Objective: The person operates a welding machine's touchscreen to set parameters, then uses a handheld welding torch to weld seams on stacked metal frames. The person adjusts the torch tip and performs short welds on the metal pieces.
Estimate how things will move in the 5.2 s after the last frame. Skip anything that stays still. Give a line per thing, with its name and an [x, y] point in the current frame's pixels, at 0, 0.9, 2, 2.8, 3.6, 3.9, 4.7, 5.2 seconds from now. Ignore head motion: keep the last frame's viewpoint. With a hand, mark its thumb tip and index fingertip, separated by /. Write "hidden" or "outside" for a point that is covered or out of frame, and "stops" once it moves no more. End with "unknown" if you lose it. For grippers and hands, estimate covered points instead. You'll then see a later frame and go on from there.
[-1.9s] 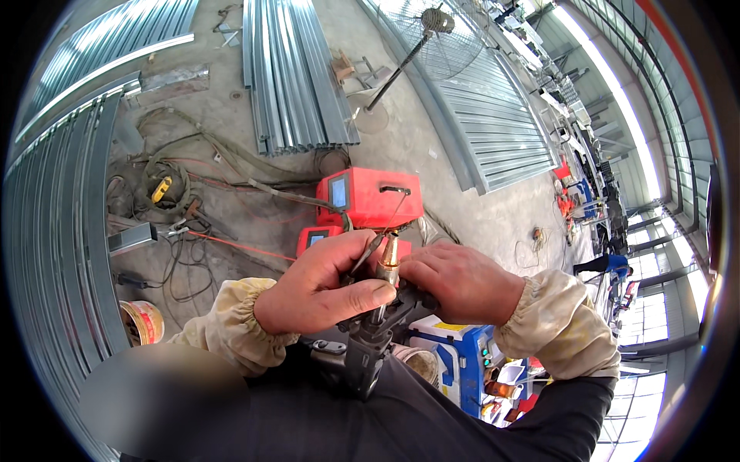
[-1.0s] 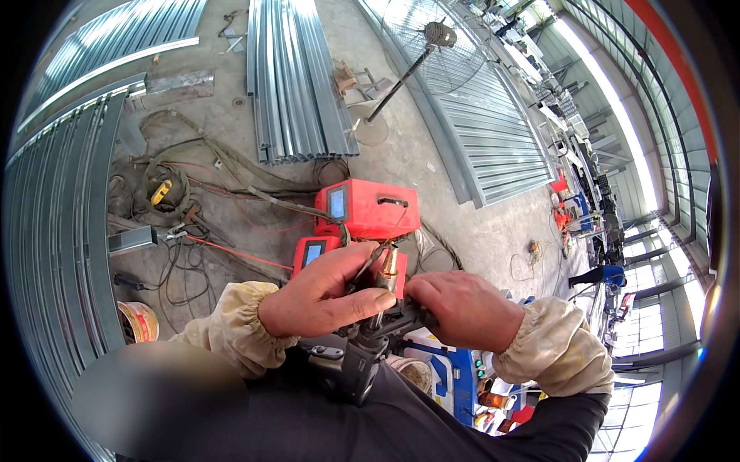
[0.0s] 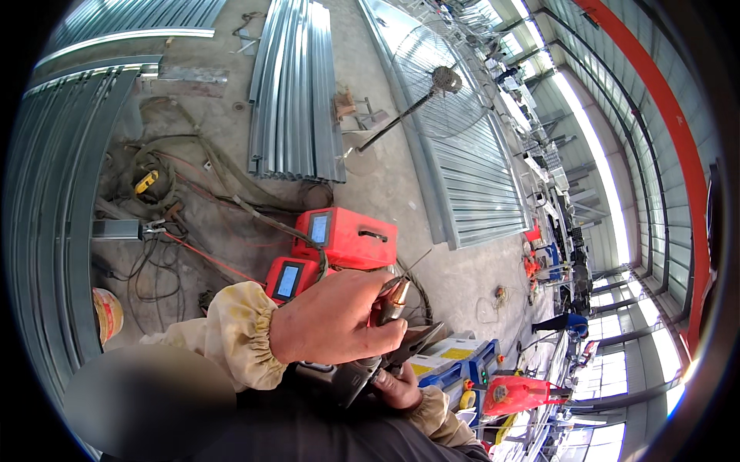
silver handheld welding torch: [361, 364] [348, 360] [293, 284] [273, 161] [211, 106] [197, 109] stops
dark pliers with reddish handles: [410, 345] [388, 359] [336, 257] hidden [112, 136] [112, 143] stops
left hand: [401, 330]/[378, 312] [384, 319]/[373, 294] [274, 338]/[265, 305] [268, 232]/[251, 206] [114, 158]/[111, 156] stops
right hand: [374, 376]/[360, 343] [337, 401]/[342, 349] [305, 284]/[303, 273] [270, 230]/[272, 187] [196, 117]/[200, 115] [182, 118]/[189, 116] [179, 114]/[188, 113] [181, 121]/[193, 113]

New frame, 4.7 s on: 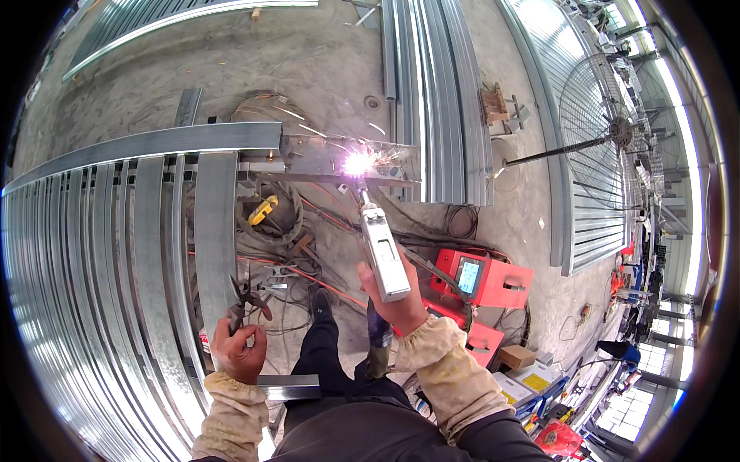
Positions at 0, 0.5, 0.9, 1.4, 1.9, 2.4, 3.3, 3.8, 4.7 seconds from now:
silver handheld welding torch: [382, 248] [385, 254] [395, 250] [371, 248] [374, 246] [418, 242] [424, 254] [439, 263] [545, 397]
dark pliers with reddish handles: [245, 301] [247, 300] [246, 300] [247, 299] [247, 299] [246, 299] [244, 297] [242, 297] [413, 356]
left hand: [258, 329]/[254, 330] [257, 328]/[253, 329] [257, 329]/[254, 330] [257, 329]/[254, 330] [257, 329]/[254, 330] [256, 328]/[253, 330] [256, 327]/[252, 329] [255, 326]/[251, 329] [418, 372]/[417, 367]
right hand: [360, 269]/[369, 252] [364, 277]/[376, 248] [373, 266]/[402, 224] [361, 283]/[395, 219] [367, 283]/[396, 215] [400, 267]/[414, 221] [406, 275]/[406, 254] [417, 284]/[412, 272] [535, 423]/[521, 404]

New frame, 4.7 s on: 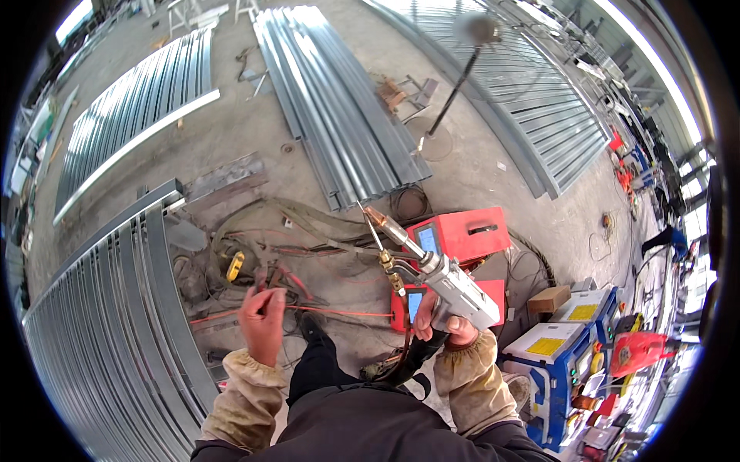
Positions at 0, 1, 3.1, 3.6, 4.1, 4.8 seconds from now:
silver handheld welding torch: [453, 286] [585, 374] hidden [669, 212] [633, 235] [619, 263]
dark pliers with reddish handles: [265, 277] hidden [590, 366] [596, 340] [579, 360] [610, 336]
left hand: [280, 294]/[282, 292] [506, 429]/[517, 408] unknown
right hand: [457, 325]/[427, 307] [577, 392]/[562, 375] [578, 369]/[577, 372] [585, 340]/[581, 348] [571, 359]/[565, 368] [593, 318]/[590, 326]

